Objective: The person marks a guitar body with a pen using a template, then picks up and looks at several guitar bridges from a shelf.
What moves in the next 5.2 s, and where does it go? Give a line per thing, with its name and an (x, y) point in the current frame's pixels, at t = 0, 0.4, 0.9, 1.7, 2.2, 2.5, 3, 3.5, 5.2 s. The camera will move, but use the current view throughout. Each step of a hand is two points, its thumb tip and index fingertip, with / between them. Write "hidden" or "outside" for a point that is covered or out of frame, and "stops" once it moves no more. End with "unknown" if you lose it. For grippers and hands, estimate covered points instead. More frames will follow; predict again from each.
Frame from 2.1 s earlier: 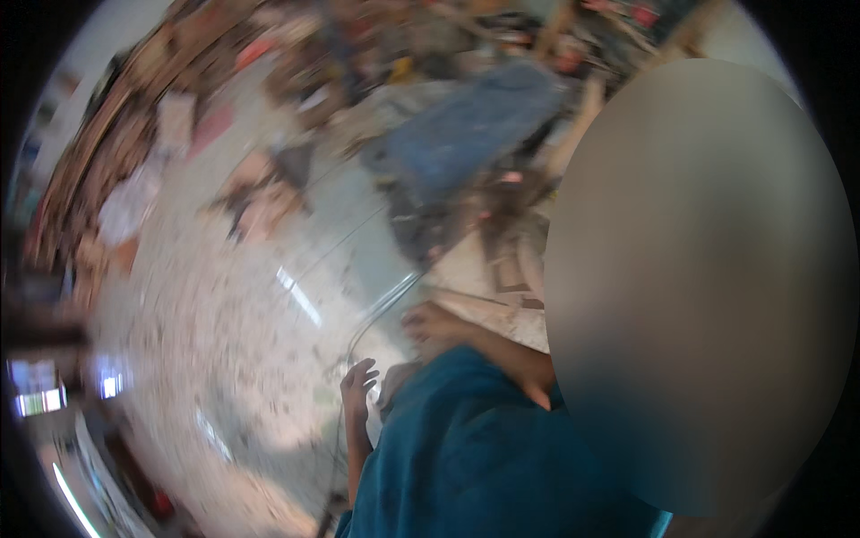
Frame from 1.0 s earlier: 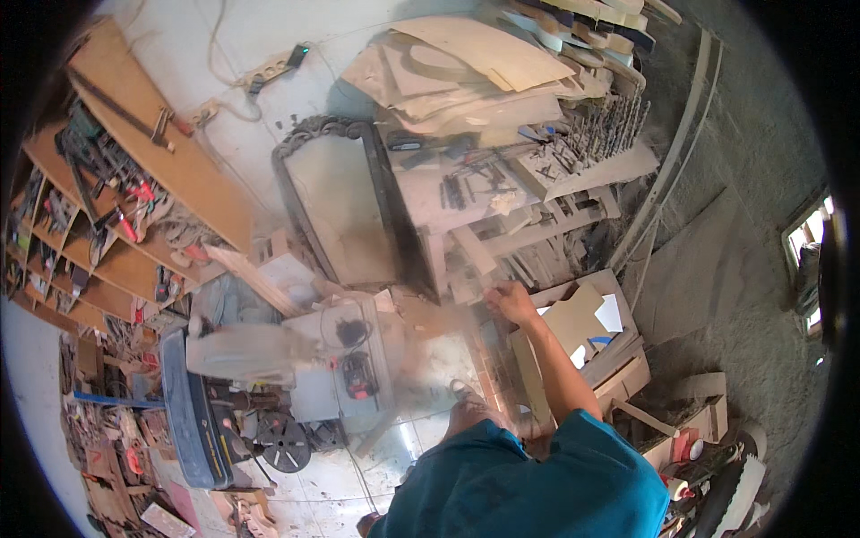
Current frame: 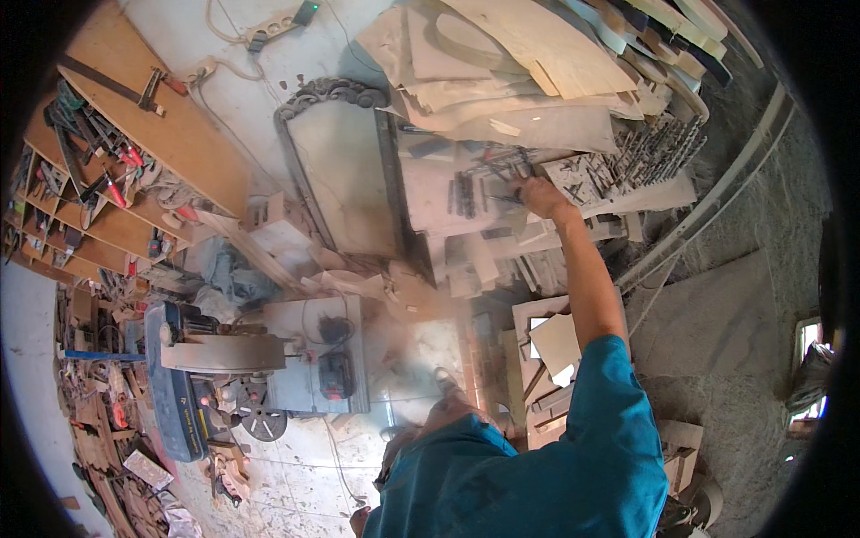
small dark pen: (519, 192) (528, 180) (561, 268) (497, 361) (507, 367) (510, 367) (508, 372) (511, 232) (479, 369)
left hand: (360, 501)/(365, 503) (356, 494)/(362, 497) (349, 496)/(352, 496) (349, 488)/(351, 490) (352, 491)/(355, 490) (356, 492)/(356, 493) (357, 493)/(358, 490) (360, 501)/(361, 511) (363, 503)/(360, 498)
right hand: (530, 195)/(515, 185) (537, 196)/(523, 178) (545, 281)/(546, 254) (497, 354)/(491, 354) (504, 357)/(500, 363) (508, 353)/(504, 359) (504, 359)/(501, 366) (505, 227)/(507, 222) (472, 360)/(474, 369)

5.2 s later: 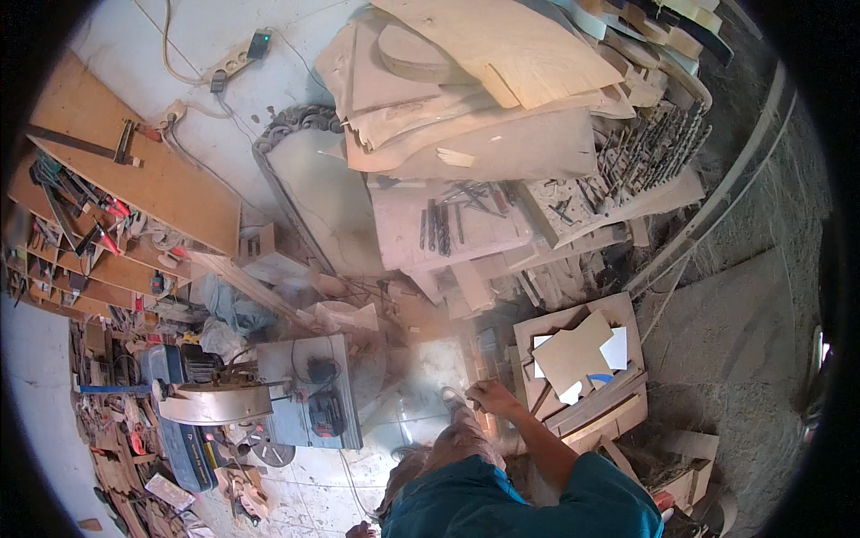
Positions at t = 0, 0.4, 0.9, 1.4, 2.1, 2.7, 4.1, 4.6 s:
small dark pen: (474, 398) (489, 382) (486, 393) (497, 394) (505, 400) stops
left hand: (370, 527)/(367, 521) (373, 528)/(370, 522) (373, 524)/(371, 524) (364, 505)/(364, 507) (355, 477)/(353, 479) (354, 474)/(352, 476) (356, 480)/(353, 481) (358, 482)/(353, 483)
right hand: (466, 390)/(470, 398) (482, 374)/(482, 379) (482, 384)/(481, 390) (492, 387)/(490, 391) (502, 391)/(499, 397) stops

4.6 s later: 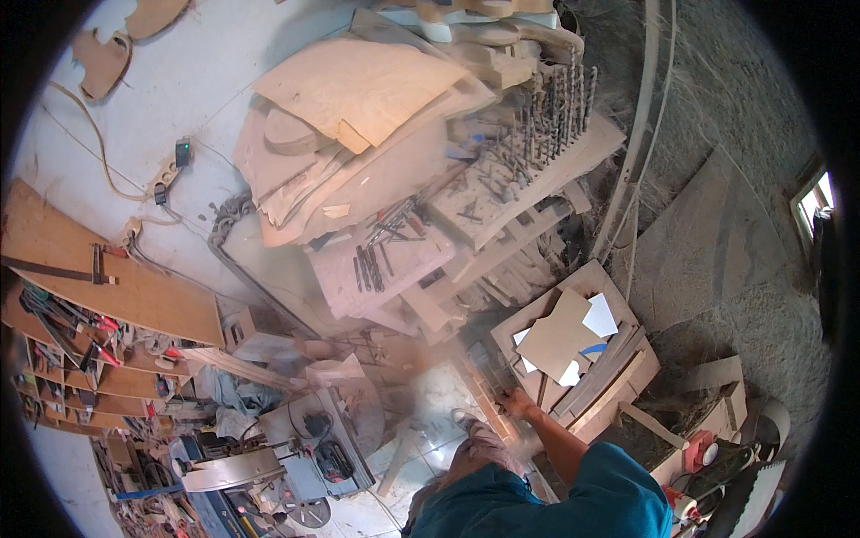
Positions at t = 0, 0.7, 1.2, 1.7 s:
small dark pen: (501, 403) (498, 407) (502, 414) (486, 422)
left hand: (391, 519)/(388, 521) (397, 523)/(393, 525) (410, 533)/(406, 535) outside
right hand: (493, 397)/(497, 404) (489, 401)/(495, 407) (495, 413)/(496, 411) (477, 421)/(482, 423)

